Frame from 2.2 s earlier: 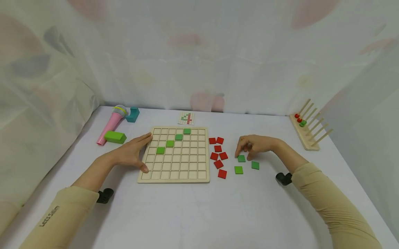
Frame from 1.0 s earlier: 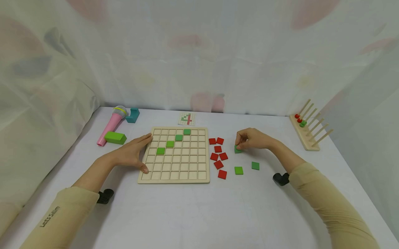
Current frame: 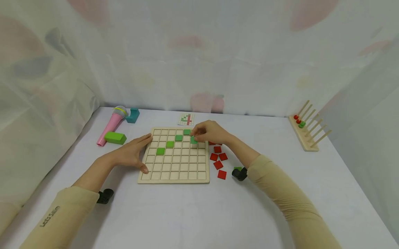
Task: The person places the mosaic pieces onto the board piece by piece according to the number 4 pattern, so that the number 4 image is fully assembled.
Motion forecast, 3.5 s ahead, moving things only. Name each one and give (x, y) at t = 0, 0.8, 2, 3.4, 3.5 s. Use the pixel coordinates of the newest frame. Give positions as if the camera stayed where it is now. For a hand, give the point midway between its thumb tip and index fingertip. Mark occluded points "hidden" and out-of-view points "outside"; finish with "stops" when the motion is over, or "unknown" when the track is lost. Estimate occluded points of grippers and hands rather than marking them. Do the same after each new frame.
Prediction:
green square mosaic tile: (194, 140) (167, 145) (159, 158) stops
right hand: (188, 138) (163, 142) (154, 155) (182, 137) (187, 136)

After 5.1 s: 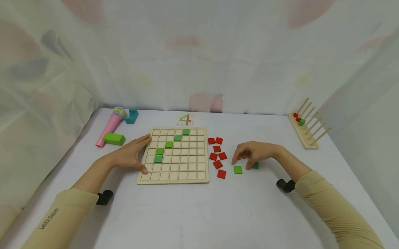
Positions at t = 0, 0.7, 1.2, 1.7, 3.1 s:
lime green square mosaic tile: (238, 169) (238, 169) (238, 170) (238, 167) (196, 147)
right hand: (236, 167) (234, 170) (234, 171) (235, 169) (192, 146)

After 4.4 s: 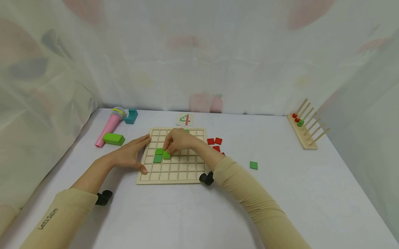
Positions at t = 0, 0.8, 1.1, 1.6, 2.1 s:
right hand: (162, 151) (162, 156) (162, 157) (173, 150) (202, 138)

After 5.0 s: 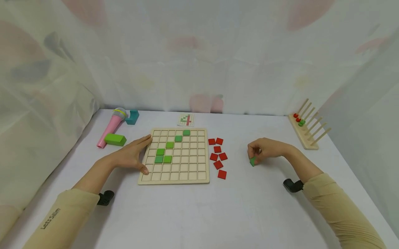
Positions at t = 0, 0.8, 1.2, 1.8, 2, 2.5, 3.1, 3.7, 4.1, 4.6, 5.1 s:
green square mosaic tile: (252, 161) (228, 153) (208, 153) (187, 152) (184, 152) (177, 154) (176, 159) stops
right hand: (250, 162) (222, 153) (203, 151) (181, 149) (177, 149) (170, 151) (170, 156) (171, 157) (171, 157) (178, 147) (200, 133)

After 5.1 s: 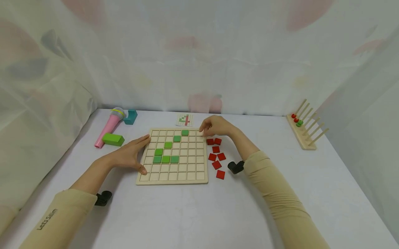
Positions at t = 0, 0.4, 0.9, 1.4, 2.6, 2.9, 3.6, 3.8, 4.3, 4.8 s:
red square mosaic tile: (218, 142) (218, 142) (218, 142) (219, 141) (219, 136) (213, 134) (196, 135) (192, 134) (187, 136) (185, 138)
right hand: (198, 133) (211, 134) (215, 140) (214, 142) (215, 135) (209, 133) (191, 132) (187, 132) (182, 133) (180, 134)

